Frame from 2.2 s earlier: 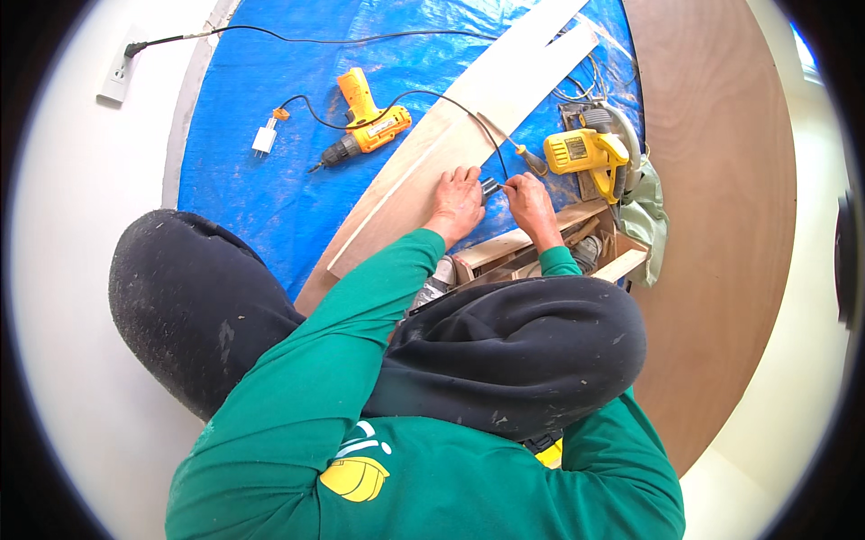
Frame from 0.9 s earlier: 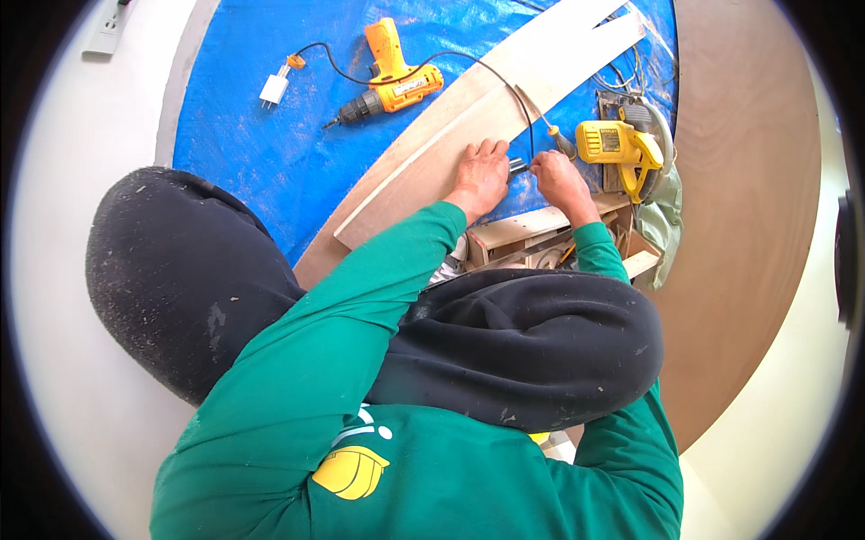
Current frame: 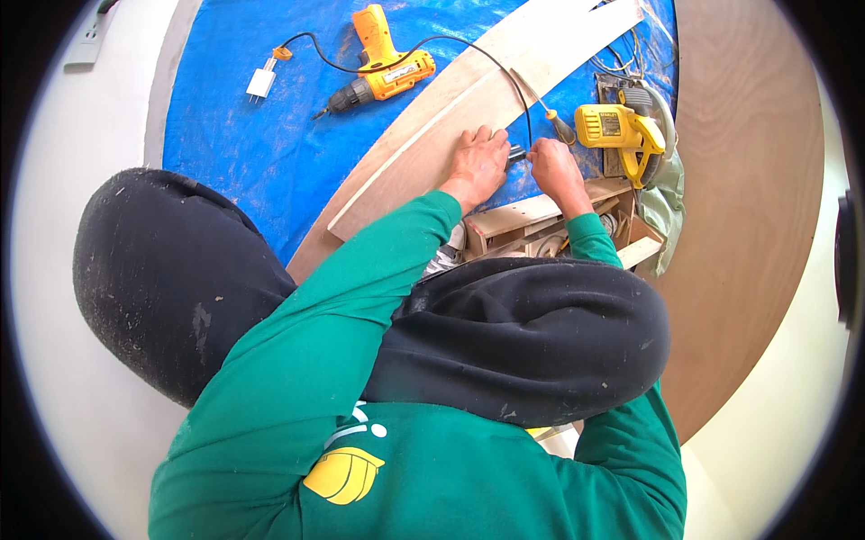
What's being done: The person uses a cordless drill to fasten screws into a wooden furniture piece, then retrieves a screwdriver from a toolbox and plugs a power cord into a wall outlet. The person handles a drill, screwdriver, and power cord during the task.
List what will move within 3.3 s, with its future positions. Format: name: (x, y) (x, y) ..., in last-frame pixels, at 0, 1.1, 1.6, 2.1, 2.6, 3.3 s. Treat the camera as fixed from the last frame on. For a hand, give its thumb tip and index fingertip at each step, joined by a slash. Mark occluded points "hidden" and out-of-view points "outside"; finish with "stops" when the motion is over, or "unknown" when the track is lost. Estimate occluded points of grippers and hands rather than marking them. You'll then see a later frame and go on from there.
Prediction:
black drill battery: (514, 155) (513, 169) (513, 169) (513, 170) (588, 99) (611, 25)
white charger with black cable: (439, 36) (452, 41) (408, 40) (413, 40) (472, 43) (454, 38)
left hand: (500, 177)/(502, 151) (495, 178)/(500, 158) (498, 177)/(507, 156) (499, 177)/(507, 155) (589, 128)/(585, 87) (622, 60)/(621, 11)
right hand: (534, 154)/(536, 154) (529, 172)/(532, 173) (528, 175)/(532, 175) (536, 175)/(537, 174) (645, 155)/(621, 149) (683, 56)/(639, 87)

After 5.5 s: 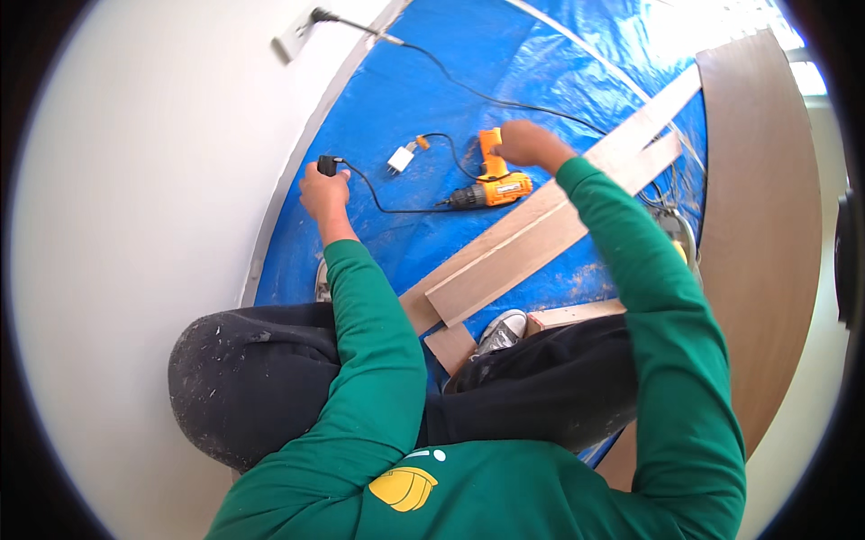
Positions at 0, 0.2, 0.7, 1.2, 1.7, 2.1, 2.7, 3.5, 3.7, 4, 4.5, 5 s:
orange cordless drill: (497, 182) (497, 182) (492, 183) (444, 153) (444, 153) (444, 153) (444, 153) (444, 153) (462, 152) stops
black drill battery: (327, 166) (323, 186) (321, 172) (321, 172) (321, 172) (321, 172) (321, 172) (321, 172) (321, 172) (325, 165) (339, 166) (339, 168)
white charger with black cable: (400, 159) (400, 159) (410, 148) (386, 92) (321, 28) (321, 36) (306, 29) (402, 95) stops
left hand: (356, 166)/(330, 158) (337, 189)/(309, 184) (408, 151)/(389, 137) (393, 110)/(390, 79) (340, 109)/(325, 105) (352, 111)/(340, 107) (348, 122)/(336, 114) (421, 135)/(414, 127) (393, 143)/(370, 141) (337, 172)/(309, 168) (355, 167)/(336, 155) (357, 169)/(338, 156)
right hand: (496, 147)/(513, 142) (464, 150)/(474, 134) (489, 154)/(494, 141) (382, 95)/(389, 86) (324, 36)/(339, 30) (322, 42)/(339, 36) (323, 42)/(329, 35) (463, 122)/(486, 119) (471, 160)/(498, 153) (454, 169)/(488, 156) (446, 171)/(481, 155) (448, 171)/(480, 152)

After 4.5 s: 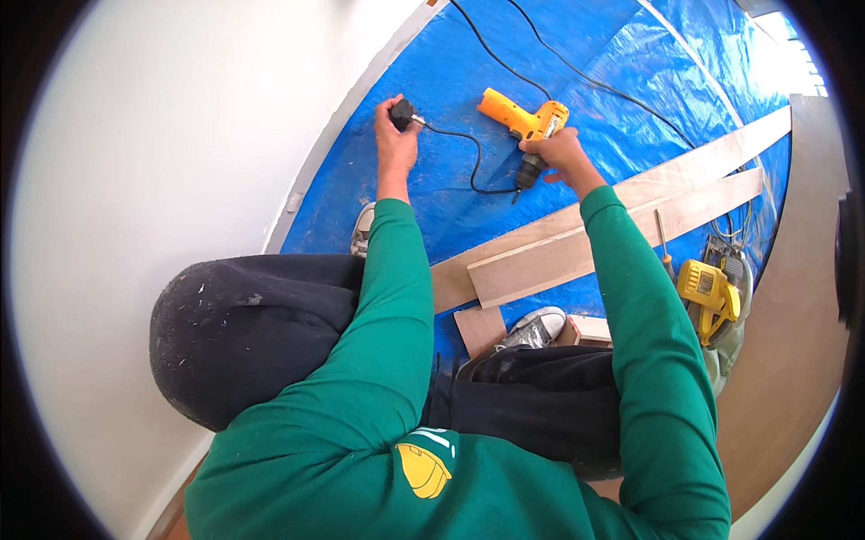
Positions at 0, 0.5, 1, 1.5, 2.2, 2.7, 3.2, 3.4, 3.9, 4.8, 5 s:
orange cordless drill: (537, 127) (537, 126) (538, 126) (489, 101) (456, 78) stops
black drill battery: (401, 115) (401, 117) (397, 113) (373, 122) stops
screwdriver with yellow and grey handle: (664, 247) (664, 247) (664, 247) (664, 247) (664, 247) (664, 247) (664, 247) (664, 247) (670, 260) (671, 410) (647, 409)
left hand: (420, 119)/(402, 102) (422, 121)/(403, 104) (419, 116)/(395, 102) (404, 112)/(366, 118) (405, 152)/(382, 144) (470, 105)/(453, 99) unknown
right hand: (519, 144)/(559, 137) (521, 145)/(559, 133) (521, 143)/(559, 134) (482, 118)/(513, 108) (456, 109)/(464, 98) (484, 127)/(483, 115) unknown

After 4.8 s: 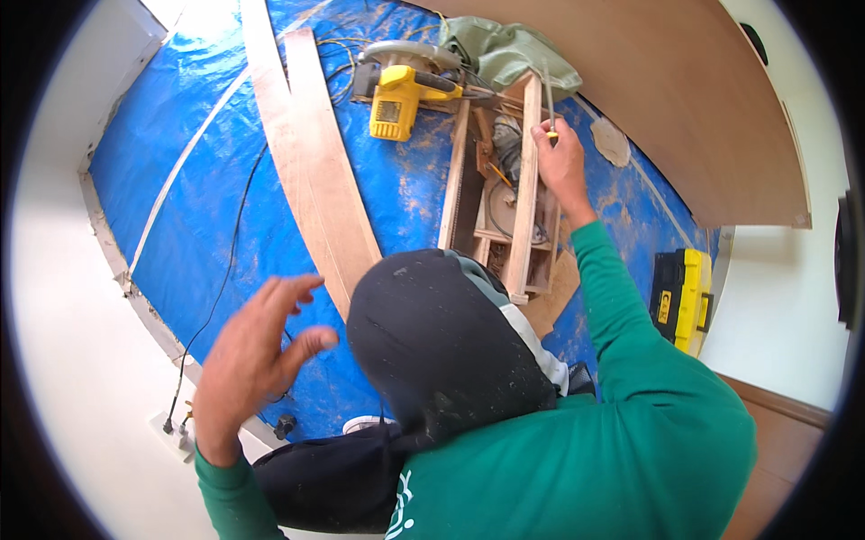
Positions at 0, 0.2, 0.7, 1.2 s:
screwdriver with yellow and grey handle: (550, 115) (558, 138) (553, 148) (561, 152)
left hand: (344, 347)/(316, 290) (385, 401)/(366, 344) (376, 397)/(365, 356) (391, 426)/(369, 381)
right hand: (530, 131)/(540, 132) (538, 144)/(547, 145) (517, 170)/(544, 167) (527, 178)/(552, 167)

